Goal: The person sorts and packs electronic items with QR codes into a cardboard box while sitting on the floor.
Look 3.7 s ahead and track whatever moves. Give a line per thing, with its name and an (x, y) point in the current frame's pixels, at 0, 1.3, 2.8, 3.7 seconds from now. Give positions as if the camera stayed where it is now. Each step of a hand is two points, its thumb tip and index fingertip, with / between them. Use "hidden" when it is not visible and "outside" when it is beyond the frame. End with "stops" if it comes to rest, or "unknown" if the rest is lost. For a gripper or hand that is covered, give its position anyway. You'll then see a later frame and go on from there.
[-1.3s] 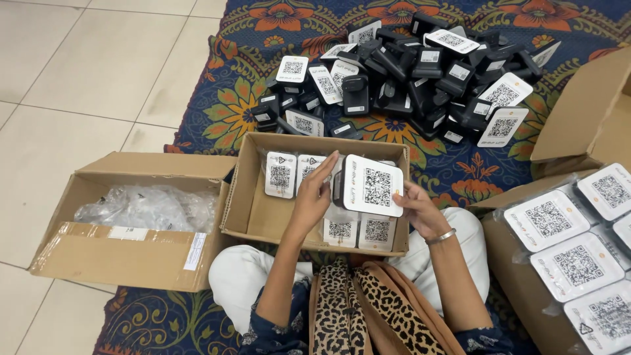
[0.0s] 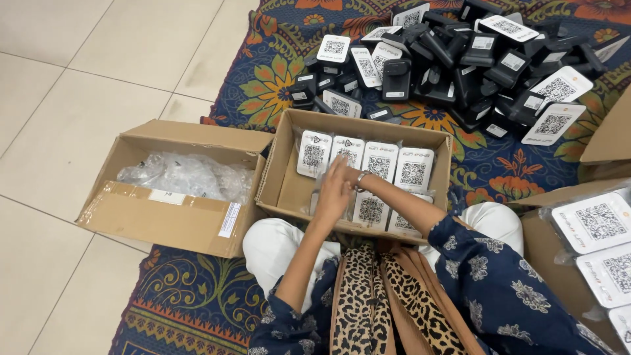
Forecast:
QR code device with white face and black base: (328, 202) (336, 211) (345, 196) (346, 205)
left hand: (345, 183)/(344, 157) (326, 176)/(329, 172) (328, 210)/(327, 192) (327, 186)/(324, 182)
right hand: (336, 181)/(338, 182) (350, 191)/(345, 184) (347, 189)/(347, 164) (340, 200)/(337, 182)

